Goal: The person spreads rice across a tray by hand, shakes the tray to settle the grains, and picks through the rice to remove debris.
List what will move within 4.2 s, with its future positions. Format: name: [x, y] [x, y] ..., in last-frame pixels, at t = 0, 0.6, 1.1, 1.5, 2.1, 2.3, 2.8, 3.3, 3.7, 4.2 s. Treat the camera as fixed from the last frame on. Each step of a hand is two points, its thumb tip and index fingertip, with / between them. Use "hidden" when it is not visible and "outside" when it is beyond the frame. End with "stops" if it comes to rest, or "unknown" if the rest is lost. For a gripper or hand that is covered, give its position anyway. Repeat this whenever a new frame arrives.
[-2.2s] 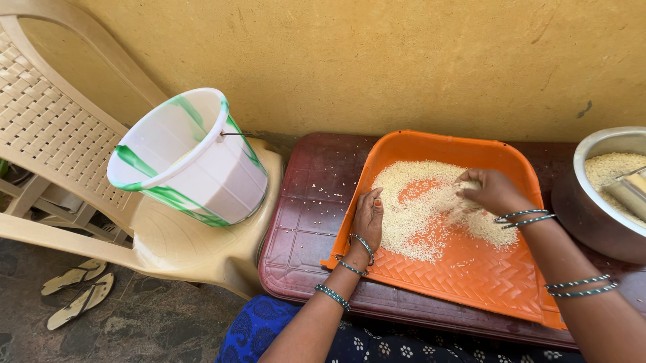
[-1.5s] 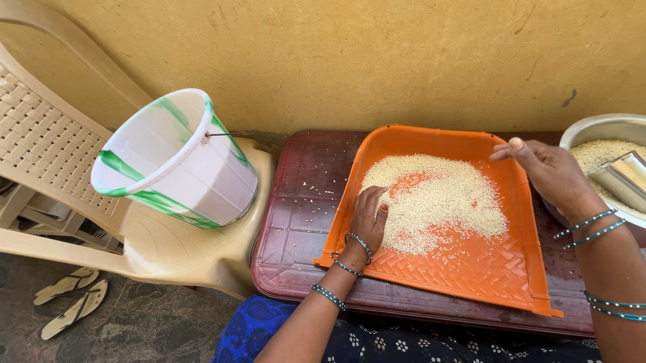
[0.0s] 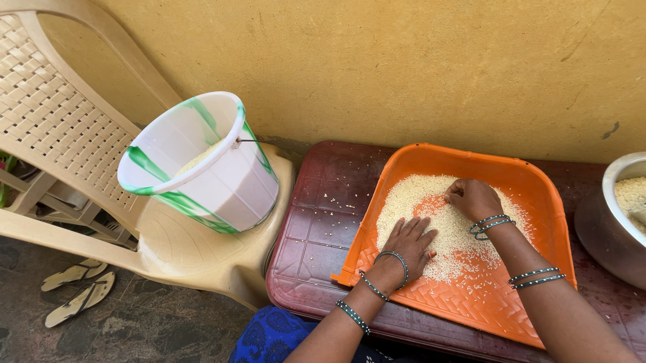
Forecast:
pile of white rice grains: [444, 224] [446, 223] [445, 224] [453, 217] [462, 220] [450, 226] [445, 224] [446, 224] [454, 226] [448, 226]
left hand: [432, 252]/[435, 230] [434, 251]/[436, 229] [436, 253]/[437, 231] [429, 235]/[430, 222] [429, 236]/[428, 234] [376, 207]/[371, 199] [375, 200]/[377, 184] [402, 225]/[406, 211] [398, 232]/[410, 217] [399, 234]/[409, 223]
right hand: [447, 200]/[450, 200] [439, 199]/[442, 199] [442, 200]/[445, 201] [445, 223]/[446, 227] [436, 240]/[435, 242] [476, 226]/[477, 214] [443, 202]/[441, 205] [473, 257]/[469, 247] [522, 201]/[510, 197] [534, 245]/[531, 241]

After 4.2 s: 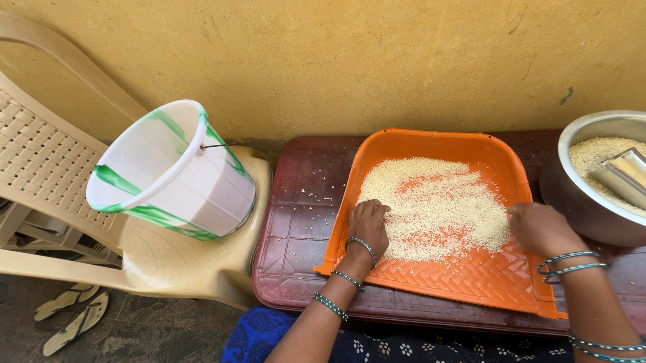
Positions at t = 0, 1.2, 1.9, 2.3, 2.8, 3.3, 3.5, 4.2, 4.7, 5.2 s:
left hand: [380, 222]/[389, 210] [379, 221]/[389, 211] [373, 222]/[383, 213] [383, 214]/[391, 200] [457, 216]/[451, 192] [405, 180]/[411, 170] [424, 172]/[428, 163] [383, 207]/[389, 205] [383, 197]/[387, 192] [468, 232]/[467, 210]
right hand: [510, 217]/[508, 214] [417, 277]/[397, 256] [516, 197]/[497, 187] [504, 203]/[493, 190] [515, 200]/[507, 184] [513, 197]/[503, 184] [512, 198]/[501, 184] [505, 202]/[494, 189] [503, 198]/[493, 191] [501, 198]/[491, 190]

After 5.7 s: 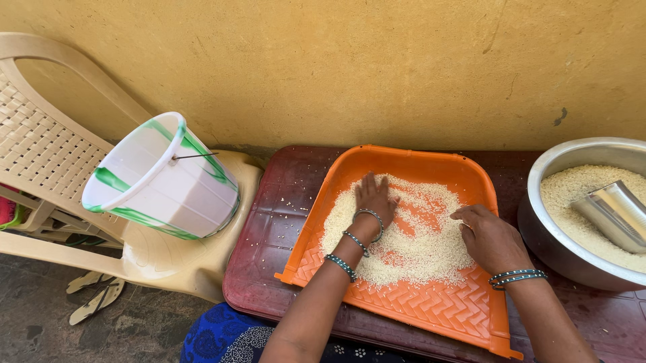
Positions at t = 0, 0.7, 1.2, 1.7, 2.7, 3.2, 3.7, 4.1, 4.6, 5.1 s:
left hand: [395, 197]/[382, 175] [387, 235]/[380, 210] [450, 216]/[450, 190] [366, 224]/[372, 225] [407, 205]/[426, 190] [453, 280]/[457, 257] [403, 236]/[403, 215] [383, 261]/[381, 242] [453, 258]/[442, 225] [401, 273]/[391, 241]
right hand: [463, 228]/[455, 218] [463, 227]/[456, 217] [464, 225]/[457, 214] [464, 225]/[457, 216] [472, 220]/[465, 207] [473, 221]/[466, 208] [472, 222]/[466, 210] [471, 223]/[465, 212] stops

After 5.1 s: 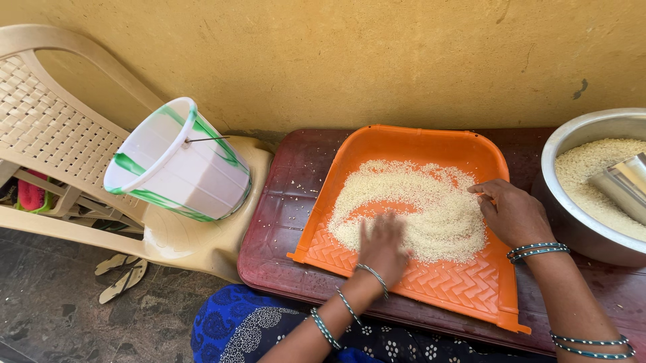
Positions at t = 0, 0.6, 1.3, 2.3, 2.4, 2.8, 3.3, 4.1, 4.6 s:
orange plastic winnowing tray: [414, 218] [414, 218] [414, 218] [391, 248] [403, 249] [389, 214] [373, 217] [383, 224] [398, 210]
pile of white rice grains: [407, 212] [405, 211] [412, 217] [391, 244] [396, 250] [395, 226] [379, 230] [371, 271] [395, 256]
left hand: [411, 250]/[401, 219] [470, 245]/[469, 211] [360, 258]/[361, 236] [339, 298]/[343, 278] [326, 293]/[333, 272] [278, 258]/[303, 236] [318, 258]/[333, 246] [283, 213]/[315, 203] [292, 188]/[323, 181]
right hand: [480, 202]/[474, 192] [481, 203]/[474, 193] [509, 199]/[516, 177] [531, 214]/[499, 222] [532, 214]/[498, 224] [490, 243]/[484, 235] [446, 278]/[458, 251] [501, 230]/[471, 223] [517, 227]/[490, 214]

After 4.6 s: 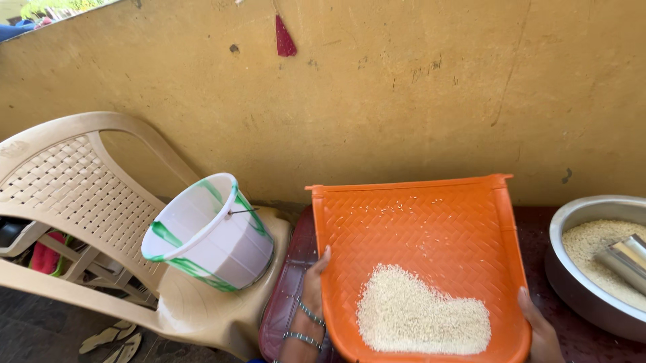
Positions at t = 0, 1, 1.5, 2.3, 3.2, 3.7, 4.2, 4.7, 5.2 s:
orange plastic winnowing tray: [419, 274] [425, 266] [425, 264] [418, 281] [430, 291] [446, 172] [427, 241] [421, 233] [407, 287]
pile of white rice grains: [419, 318] [435, 316] [437, 315] [426, 334] [430, 298] [427, 208] [409, 268] [408, 258] [399, 306]
left hand: [327, 249]/[352, 244] [343, 235]/[364, 236] [327, 250]/[348, 240] [335, 249]/[353, 251] [333, 263]/[361, 265] [297, 179]/[277, 166] [312, 241]/[339, 239] [304, 217]/[336, 208] [322, 265]/[338, 266]
right hand: [525, 295]/[499, 282] [523, 295]/[499, 282] [515, 291]/[497, 285] [506, 302]/[484, 295] [534, 317]/[505, 301] [570, 242]/[532, 223] [536, 282]/[505, 269] [540, 254]/[512, 238] [490, 289]/[472, 283]

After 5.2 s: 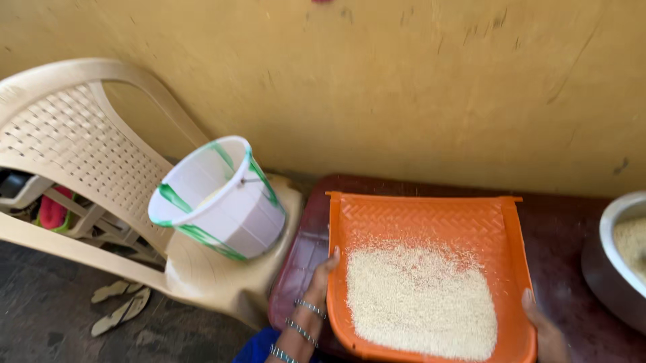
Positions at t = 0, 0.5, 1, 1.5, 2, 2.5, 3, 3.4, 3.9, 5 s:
orange plastic winnowing tray: [429, 279] [426, 272] [439, 275] [430, 284] [443, 287] stops
pile of white rice grains: [420, 300] [415, 294] [423, 292] [422, 301] [431, 306] [428, 305] [428, 305] [423, 304] [437, 304] [429, 299]
left hand: [336, 249]/[352, 250] [336, 245]/[351, 247] [348, 261]/[363, 265] [338, 261]/[352, 265] [349, 255]/[365, 262] [346, 243]/[348, 238] [378, 237]/[388, 230] [375, 246]/[386, 243] [374, 250]/[387, 245] [372, 253]/[392, 240]
right hand: [528, 291]/[505, 281] [513, 279]/[499, 279] [502, 278]/[495, 282] [566, 316]/[557, 320] [544, 314]/[541, 321] [543, 313]/[538, 320] [499, 277]/[488, 271] [412, 291]/[402, 292] [502, 251]/[490, 243] [431, 248]/[425, 241]

